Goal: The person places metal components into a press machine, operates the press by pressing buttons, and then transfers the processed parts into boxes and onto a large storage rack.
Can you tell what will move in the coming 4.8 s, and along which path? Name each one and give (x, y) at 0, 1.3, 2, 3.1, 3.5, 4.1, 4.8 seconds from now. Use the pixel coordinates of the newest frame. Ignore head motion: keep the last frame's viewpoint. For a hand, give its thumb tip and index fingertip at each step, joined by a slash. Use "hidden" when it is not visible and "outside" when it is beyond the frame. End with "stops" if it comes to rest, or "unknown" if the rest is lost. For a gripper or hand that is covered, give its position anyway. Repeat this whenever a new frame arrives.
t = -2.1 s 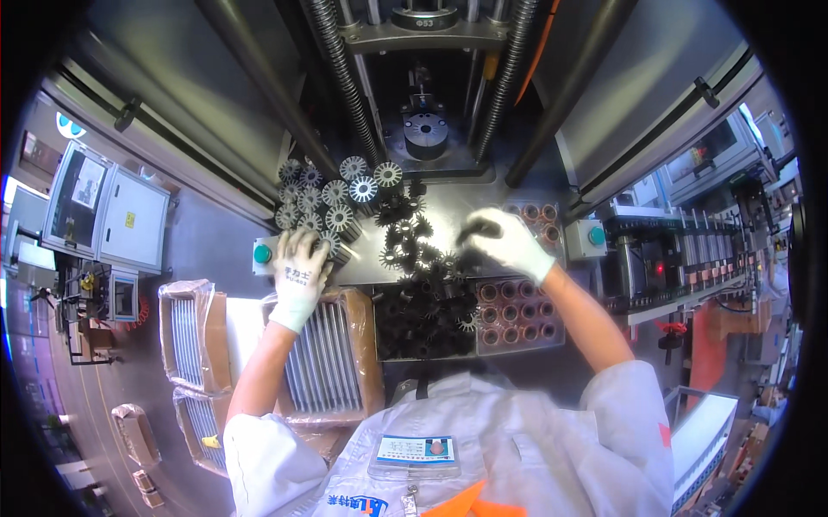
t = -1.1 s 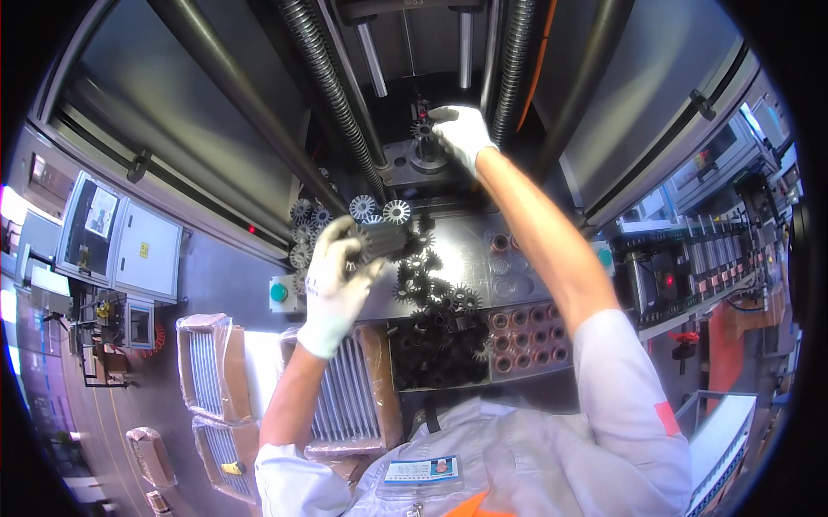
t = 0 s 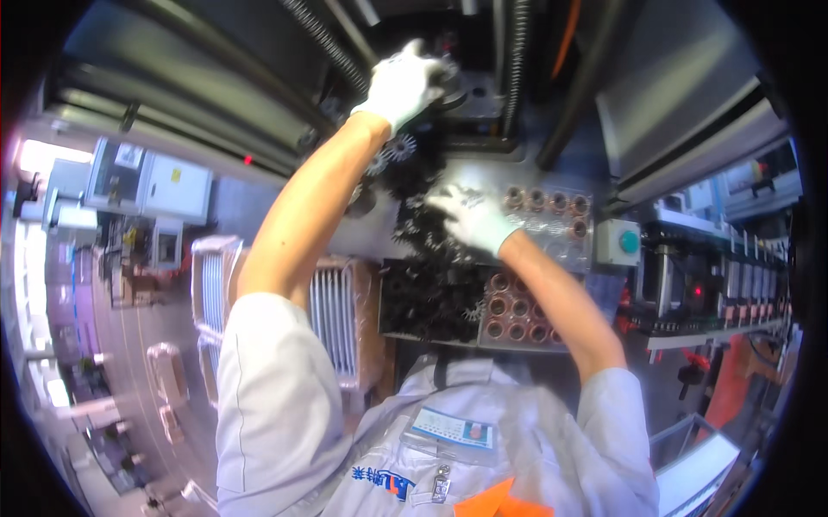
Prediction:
slotted steel rotor core: (437, 78) (458, 86) stops
black plastic end insulator: (426, 209) (455, 67) hidden hidden hidden hidden hidden
steel shaft: hidden (323, 323) outside hidden hidden hidden hidden
copper commutator: hidden hidden hidden hidden (564, 218) (599, 240) (744, 311)
red air gun with coiled hose: hidden hidden hidden (704, 372) (705, 386) (739, 414) (766, 401)
left hand: (439, 90)/(439, 65) (329, 332)/(336, 322) (462, 31)/(461, 43) (542, 259)/(549, 236) (562, 229)/(567, 213) (606, 241)/(597, 235) (747, 318)/(737, 311)
right hand: (448, 219)/(433, 198) (469, 65)/(457, 53) (561, 214)/(553, 197) (619, 258)/(617, 239) (693, 371)/(712, 367) (734, 400)/(734, 395) (760, 395)/(758, 397)

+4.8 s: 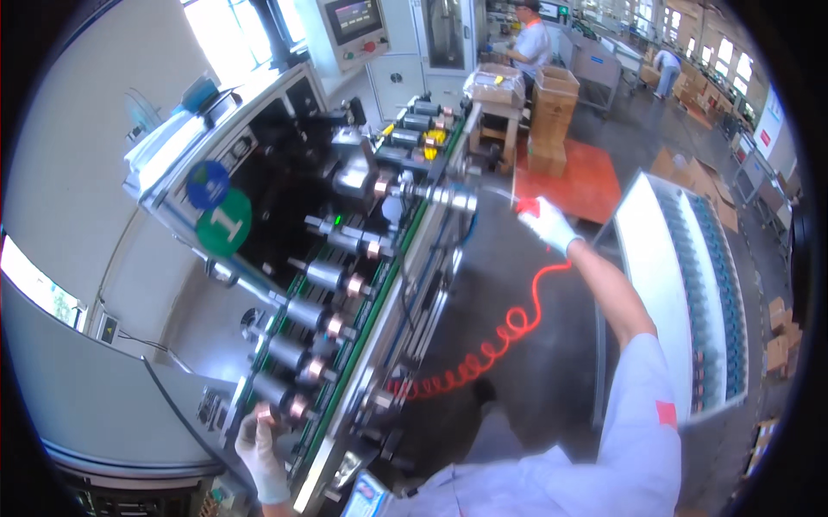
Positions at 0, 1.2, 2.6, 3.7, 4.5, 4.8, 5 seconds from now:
slotted steel rotor core: (149, 508) (149, 508) (149, 508) (149, 508) (152, 513) (224, 515) (270, 402)
copper commutator: (264, 414) outside outside outside outside (163, 508) (163, 508)
red air gun with coiled hose: (527, 207) (474, 348) (367, 442) outside outside outside hidden
left hand: (261, 421)/(270, 418) outside outside outside outside (168, 505)/(167, 505) (168, 496)/(166, 494)
right hand: (522, 215)/(530, 209) (476, 340)/(474, 319) (397, 409)/(392, 392) outside/(176, 509) outside/(152, 506) outside/(226, 502) (263, 418)/(270, 391)

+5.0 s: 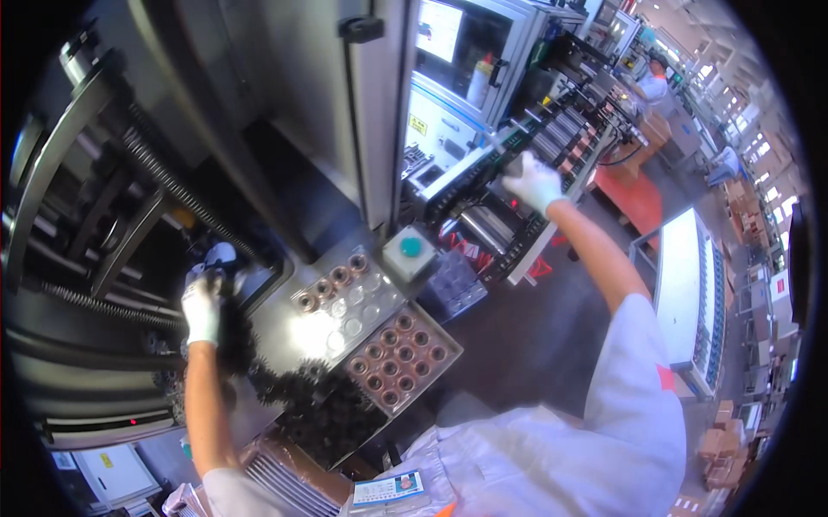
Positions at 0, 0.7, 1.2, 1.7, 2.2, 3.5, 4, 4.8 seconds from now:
black plastic end insulator: hidden hidden hidden (250, 371) (237, 315) hidden hidden hidden
slotted steel rotor core: (211, 393) (211, 393) (211, 393) (211, 411) (214, 418) (159, 241) (199, 269) (199, 269)
black plastic end insulator: hidden hidden hidden hidden hidden hidden (303, 357) (189, 279)
left hand: (215, 278)/(213, 276) (242, 280)/(221, 272) (188, 378)/(168, 358) (230, 407)/(212, 391) (233, 427)/(216, 423) (170, 256)/(150, 239) (198, 292)/(169, 262) (277, 465)/(262, 459)
right hand: (506, 181)/(525, 163) (510, 179)/(507, 154) (296, 356)/(281, 341) (253, 374)/(246, 367) (245, 308)/(229, 296) (312, 362)/(283, 349) (316, 354)/(297, 349) (212, 285)/(202, 274)

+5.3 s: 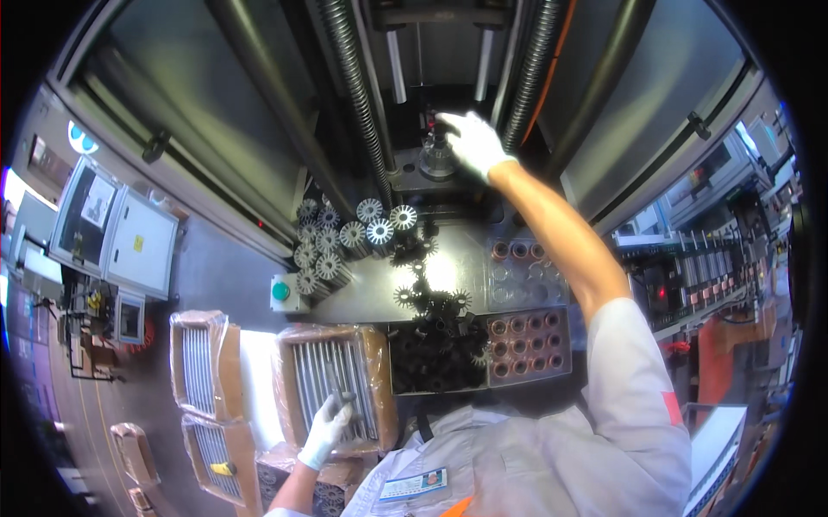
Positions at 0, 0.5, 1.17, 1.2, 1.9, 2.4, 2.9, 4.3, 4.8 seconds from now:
steel shaft: (336, 385) (425, 95) (440, 51) (440, 51) hidden hidden hidden hidden hidden
left hand: (350, 406)/(348, 397) (444, 127)/(441, 123) (451, 73)/(426, 70) (449, 91)/(420, 78) (607, 432)/(608, 416) (657, 431)/(657, 426) (719, 399)/(720, 397) (741, 259)/(736, 260) (757, 259)/(749, 258)
right hand: (454, 135)/(442, 117) (511, 232)/(498, 219) (612, 283)/(615, 262) (616, 269)/(621, 247) (634, 386)/(632, 376) (667, 416)/(664, 410) (700, 411)/(697, 407) (753, 255)/(748, 257) (758, 253)/(754, 255)

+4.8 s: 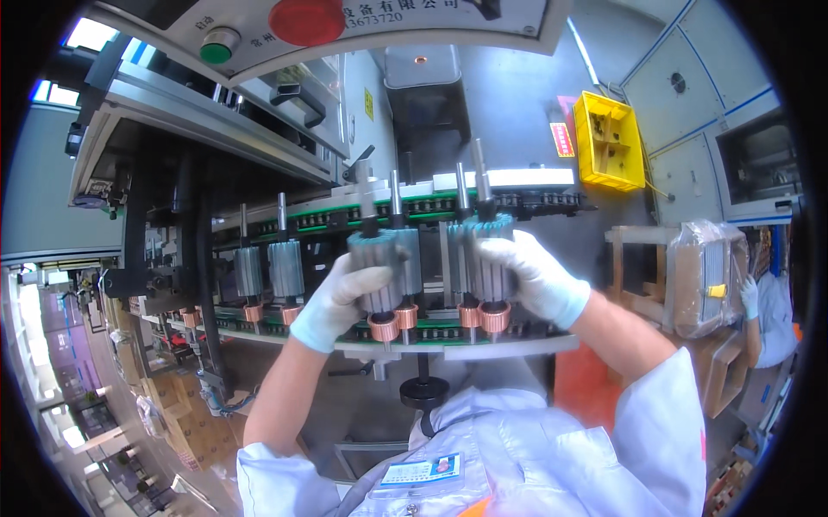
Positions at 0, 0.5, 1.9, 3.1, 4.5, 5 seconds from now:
pair of assembled rotors: (382, 269) (376, 323) outside outside outside outside
pair of assembled rotors: (486, 261) (449, 314) outside outside outside outside
left hand: (383, 276)/(402, 253) (398, 355)/(393, 315) outside outside outside outside
right hand: (477, 243)/(466, 243) (408, 355)/(416, 293) outside outside outside (290, 514)/(288, 511)

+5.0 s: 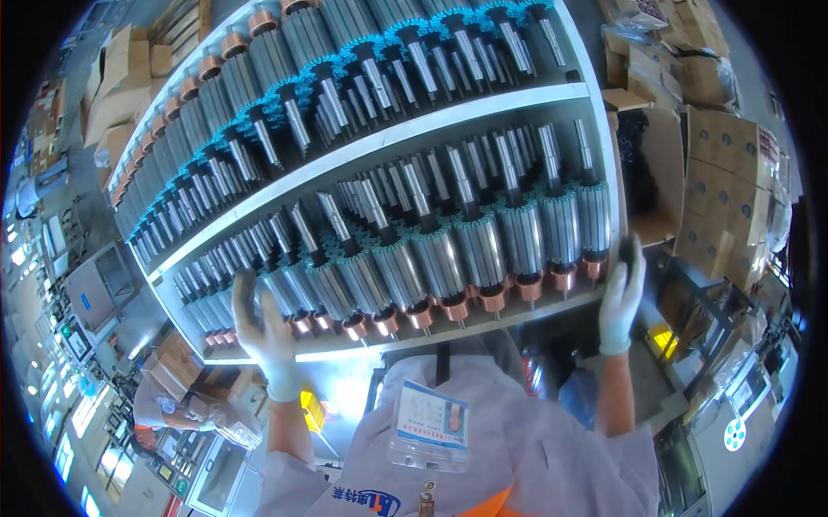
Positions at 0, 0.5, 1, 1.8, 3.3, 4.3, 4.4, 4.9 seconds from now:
left hand: (259, 294)/(240, 274) (251, 282)/(238, 262) (251, 280)/(246, 260) (232, 318)/(231, 296) (682, 237)/(665, 214) (653, 448)/(651, 450) (647, 449)/(645, 451) (648, 456)/(648, 455)
right hand: (620, 263)/(632, 236) (613, 261)/(623, 239) (618, 260)/(625, 240) (646, 259)/(642, 251) (653, 321)/(647, 306) (640, 446)/(638, 442) (645, 447)/(643, 443) (650, 467)/(644, 468)

